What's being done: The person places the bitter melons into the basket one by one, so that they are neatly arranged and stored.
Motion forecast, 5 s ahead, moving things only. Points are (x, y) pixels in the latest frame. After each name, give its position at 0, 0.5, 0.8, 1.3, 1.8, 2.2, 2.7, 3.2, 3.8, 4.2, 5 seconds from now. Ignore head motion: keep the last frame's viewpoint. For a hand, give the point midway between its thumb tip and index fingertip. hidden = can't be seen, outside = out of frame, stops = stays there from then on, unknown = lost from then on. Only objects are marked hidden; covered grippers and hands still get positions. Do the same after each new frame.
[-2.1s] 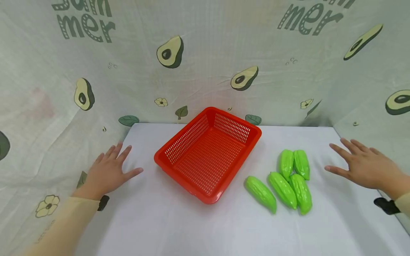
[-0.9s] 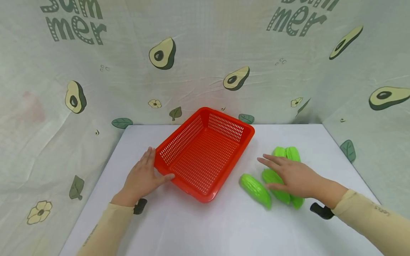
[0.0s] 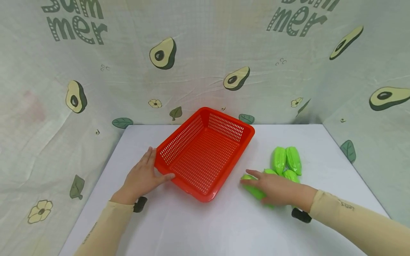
green bitter melon: (256, 190) (255, 189) (253, 189) (266, 174) (248, 147) (219, 144) (196, 154) (193, 164) (191, 170) stops
right hand: (254, 195) (255, 195) (254, 194) (265, 179) (246, 152) (217, 148) (192, 158) (188, 169) (188, 175) stops

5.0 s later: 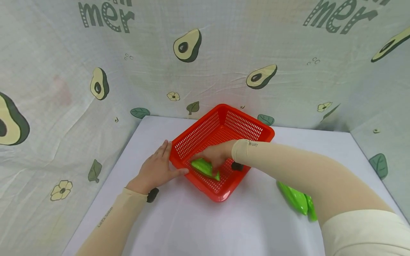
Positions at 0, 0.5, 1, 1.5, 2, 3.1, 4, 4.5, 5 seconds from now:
green bitter melon: (294, 198) (294, 198) (294, 198) (294, 198) (294, 198) (292, 198) (296, 192) (302, 165) (258, 134)
right hand: (200, 172) (200, 169) (226, 145) (284, 167) (293, 188) (285, 197) (291, 193) (297, 167) (254, 135)

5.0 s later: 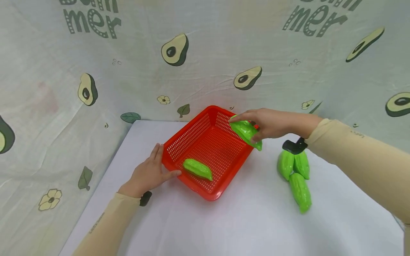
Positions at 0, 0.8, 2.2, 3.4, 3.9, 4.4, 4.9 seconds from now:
green bitter melon: (245, 132) (208, 155) (202, 163) stops
right hand: (242, 134) (204, 158) (198, 163) (258, 155) (285, 172) (299, 187) (298, 187)

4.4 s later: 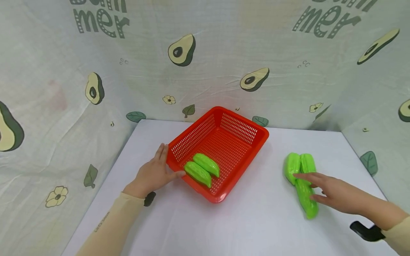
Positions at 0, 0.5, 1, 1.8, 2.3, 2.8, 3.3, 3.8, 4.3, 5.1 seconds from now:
green bitter melon: (306, 197) (307, 197) (309, 199) (314, 199) (310, 170) (283, 142) (257, 134) (233, 135) (225, 142) (216, 154)
right hand: (305, 192) (304, 192) (304, 198) (309, 198) (306, 168) (278, 140) (254, 133) (230, 135) (221, 143) (214, 156)

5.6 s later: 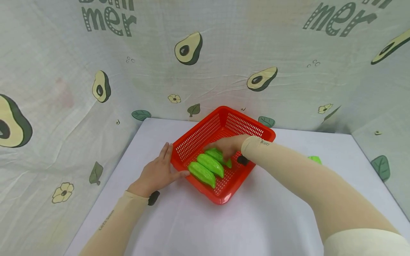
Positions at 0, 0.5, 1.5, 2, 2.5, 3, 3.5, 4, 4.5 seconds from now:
right hand: (214, 159) (214, 159) (226, 143) (260, 143) (294, 157) (298, 161) (294, 161) (293, 164) (294, 171)

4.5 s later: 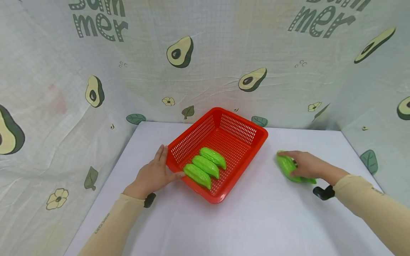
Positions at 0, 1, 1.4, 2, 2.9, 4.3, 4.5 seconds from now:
green bitter melon: (288, 167) (289, 168) (290, 168) (297, 150) (262, 128) (226, 146) (224, 147)
right hand: (287, 167) (286, 170) (288, 170) (298, 153) (263, 130) (223, 148) (222, 148)

